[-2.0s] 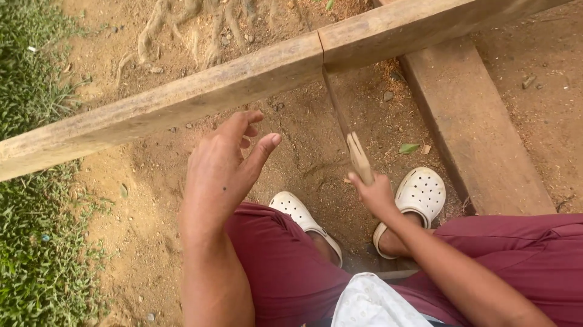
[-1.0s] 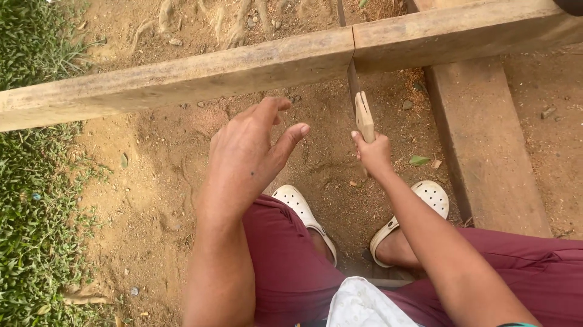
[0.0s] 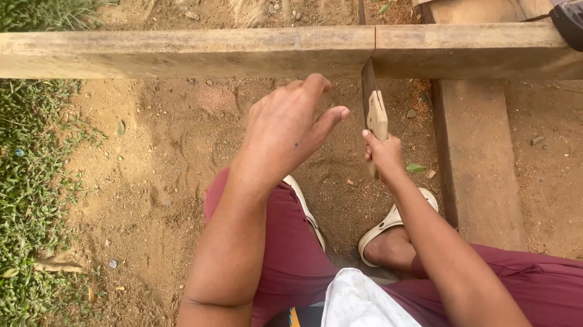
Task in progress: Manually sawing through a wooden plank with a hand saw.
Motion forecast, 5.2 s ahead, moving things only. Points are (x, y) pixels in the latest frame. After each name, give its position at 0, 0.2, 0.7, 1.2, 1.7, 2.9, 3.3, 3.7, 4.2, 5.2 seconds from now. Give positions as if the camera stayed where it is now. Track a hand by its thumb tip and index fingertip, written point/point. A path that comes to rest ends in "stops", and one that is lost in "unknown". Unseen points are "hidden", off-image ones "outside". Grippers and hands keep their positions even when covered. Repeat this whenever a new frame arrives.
hand saw with wooden handle: (372, 94) (382, 145) (375, 89) (382, 157) (368, 91) (375, 138) (370, 108) (367, 146) (361, 133) (352, 125)
left hand: (345, 111)/(321, 85) (335, 114)/(312, 90) (340, 105)/(312, 88) (336, 106)/(303, 91) (336, 112)/(307, 99) (322, 110)/(291, 97) (321, 115)/(293, 101) (320, 115)/(292, 99) (319, 105)/(291, 99) (226, 13)/(292, 25)
right hand: (363, 133)/(366, 139) (379, 198)/(382, 203) (369, 129)/(371, 135) (386, 213)/(391, 222) (365, 132)/(366, 137) (376, 190)/(378, 194) (364, 151)/(367, 155) (363, 200)/(366, 202) (360, 213)/(367, 199) (347, 193)/(350, 183)

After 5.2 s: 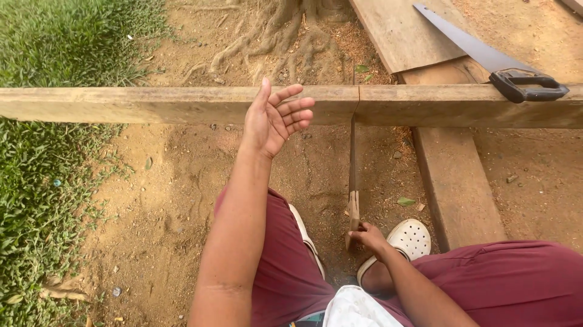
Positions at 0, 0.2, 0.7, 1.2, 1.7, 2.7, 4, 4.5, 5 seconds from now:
hand saw with wooden handle: (353, 173) (349, 174) (361, 162) (372, 141) (364, 132) (345, 158) (323, 160) (323, 133) (331, 108)
left hand: (264, 81)/(303, 89) (273, 89)/(296, 96) (321, 106)/(330, 112) (388, 162)/(382, 167) (375, 181)/(364, 178) (355, 221)/(346, 223) (333, 212)/(324, 212) (335, 182)/(326, 181) (338, 137)/(335, 138)
right hand: (351, 233)/(353, 225) (345, 229)/(348, 222) (355, 204)/(356, 205) (386, 164)/(374, 166) (415, 141)/(416, 133) (416, 120)/(417, 118) (405, 130)/(405, 131) (406, 125)/(406, 124) (411, 123)/(410, 122)

